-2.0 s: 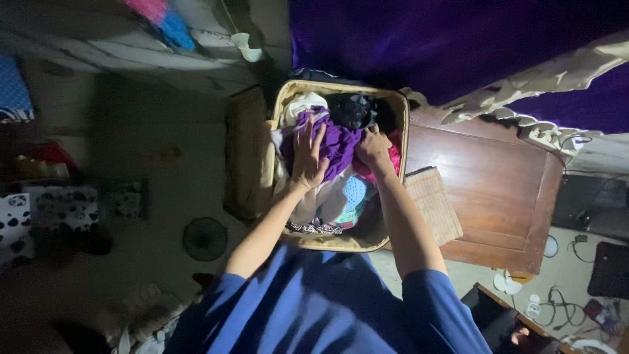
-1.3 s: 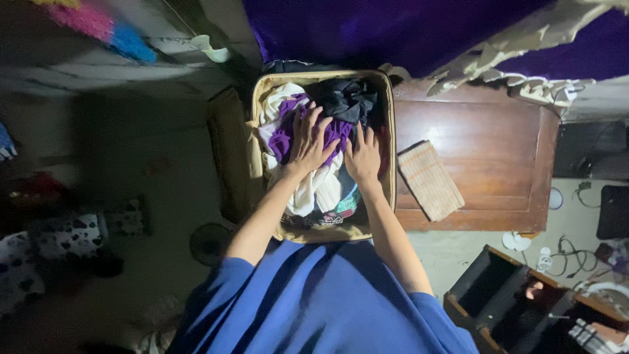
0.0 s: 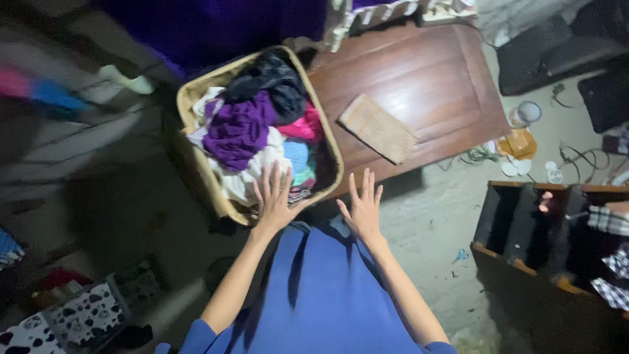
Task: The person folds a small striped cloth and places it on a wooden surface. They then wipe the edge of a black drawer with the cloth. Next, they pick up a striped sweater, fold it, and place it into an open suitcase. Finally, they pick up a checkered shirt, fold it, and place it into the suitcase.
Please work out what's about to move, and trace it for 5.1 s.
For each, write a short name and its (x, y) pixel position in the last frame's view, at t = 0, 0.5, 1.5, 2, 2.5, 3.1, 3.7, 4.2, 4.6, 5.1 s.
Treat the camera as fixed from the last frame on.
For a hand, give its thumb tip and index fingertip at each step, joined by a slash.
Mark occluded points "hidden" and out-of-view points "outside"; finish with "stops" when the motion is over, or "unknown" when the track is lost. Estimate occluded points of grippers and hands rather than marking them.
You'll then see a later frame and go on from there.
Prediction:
beige cloth with orange stripes: (378, 129) (378, 129) (388, 130) (387, 132) (484, 177) (534, 218) (564, 207) (570, 192) (566, 196) (572, 195)
left hand: (307, 202)/(288, 166) (400, 183)/(415, 163) (388, 143)/(402, 124) (379, 146)/(393, 132) (493, 159)/(500, 144) (570, 183)/(564, 189) (599, 204)/(624, 185) (626, 183)/outside (625, 183)/(615, 181) outside
right hand: (338, 202)/(352, 174) (448, 228)/(478, 216) (403, 157)/(414, 133) (415, 143)/(414, 134) (521, 167)/(516, 159) (627, 245)/(623, 237) (622, 213)/(620, 206) (628, 208)/(628, 197) outside outside

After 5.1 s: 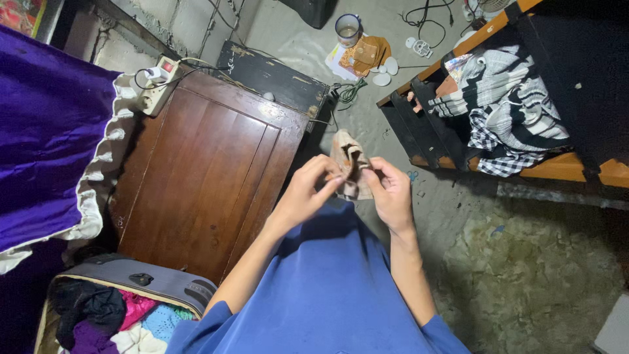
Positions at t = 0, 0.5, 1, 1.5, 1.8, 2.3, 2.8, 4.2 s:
beige cloth with orange stripes: (351, 165) (343, 167) (339, 166) (353, 157) (351, 155) (354, 161) (339, 165) (207, 139)
left hand: (343, 181)/(337, 174) (313, 164)/(312, 148) (316, 170)/(313, 156) (324, 174)/(321, 157) (327, 173)/(324, 159) (330, 174)/(332, 160) (332, 176)/(328, 162) (161, 177)/(165, 174)
right hand: (365, 173)/(360, 167) (383, 166)/(386, 146) (348, 171)/(347, 165) (339, 176)/(342, 173) (340, 176)/(343, 173) (343, 171)/(347, 166) (347, 169)/(351, 166) (276, 106)/(271, 107)

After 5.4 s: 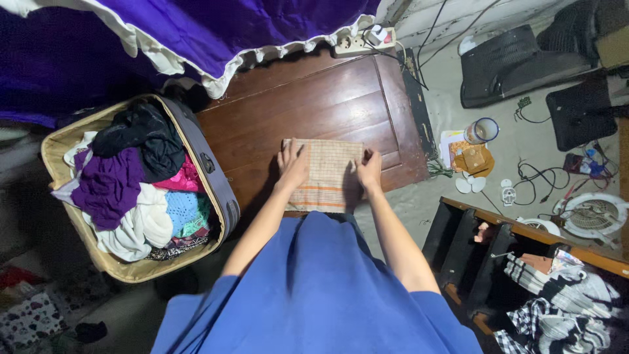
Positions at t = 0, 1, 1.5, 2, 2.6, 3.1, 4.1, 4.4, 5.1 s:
beige cloth with orange stripes: (324, 174) (329, 150) (336, 162) (333, 175) (347, 193) (348, 144) (358, 131) (345, 140) (334, 170)
left hand: (307, 168)/(304, 143) (297, 139)/(298, 135) (309, 175)/(306, 162) (305, 176)/(297, 182) (310, 171)/(297, 165) (300, 163)/(301, 151) (302, 133)/(307, 122) (298, 170)/(303, 163) (304, 158)/(302, 156)
right hand: (355, 157)/(369, 149) (372, 147)/(369, 141) (361, 175)/(372, 155) (362, 180)/(375, 181) (386, 190)/(385, 196) (386, 176)/(384, 186) (416, 146)/(410, 150) (384, 178)/(379, 182) (380, 161)/(371, 162)

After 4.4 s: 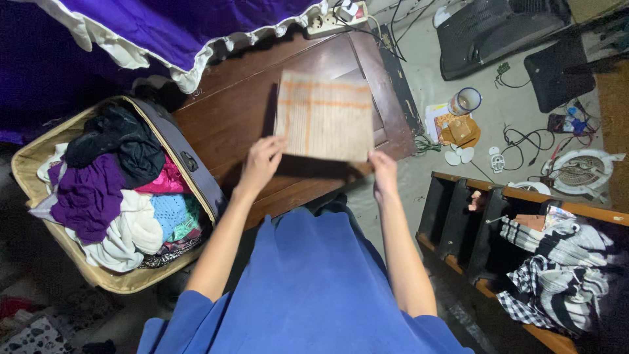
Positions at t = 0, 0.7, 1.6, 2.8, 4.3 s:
beige cloth with orange stripes: (325, 118) (320, 153) (349, 172) (540, 287) outside
left hand: (281, 153)/(286, 145) (288, 143)/(285, 141) (327, 171)/(322, 170) (527, 285)/(515, 285) outside
right hand: (370, 153)/(366, 158) (364, 139)/(356, 142) (354, 188)/(357, 176) (526, 300)/(538, 294) outside

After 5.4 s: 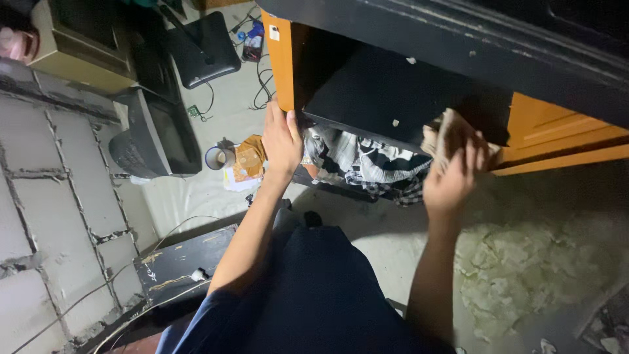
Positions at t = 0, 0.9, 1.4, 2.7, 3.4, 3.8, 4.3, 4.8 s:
beige cloth with orange stripes: (452, 140) (412, 115) (409, 99) (403, 153) (351, 120) (426, 107) (344, 138) (342, 141)
left hand: (289, 111)/(283, 94) (295, 109)/(286, 96) (288, 116)/(282, 105) (274, 114)/(266, 101) (276, 116)/(267, 105) (271, 120)/(262, 106) (274, 125)/(267, 114) (271, 127)/(266, 115)
right hand: (441, 156)/(456, 144) (405, 134)/(409, 140) (393, 115)/(406, 103) (385, 164)/(401, 141) (355, 152)/(359, 157) (417, 114)/(428, 106) (352, 159)/(348, 129) (337, 159)/(343, 132)

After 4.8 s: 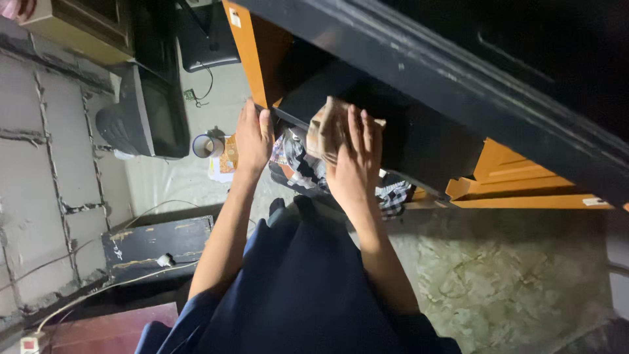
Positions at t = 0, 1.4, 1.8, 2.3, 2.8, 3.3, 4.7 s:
beige cloth with orange stripes: (337, 131) (374, 136) (329, 142) (375, 165) (312, 153) (387, 195) outside
left hand: (265, 109)/(263, 96) (259, 118)/(253, 107) (287, 187)/(278, 158) (354, 190)/(363, 156) (293, 168)/(298, 138) (365, 205)/(378, 180) outside
right hand: (330, 148)/(339, 121) (368, 156)/(377, 121) (324, 167)/(330, 128) (374, 187)/(386, 159) (314, 174)/(323, 142) (395, 211)/(392, 188) outside

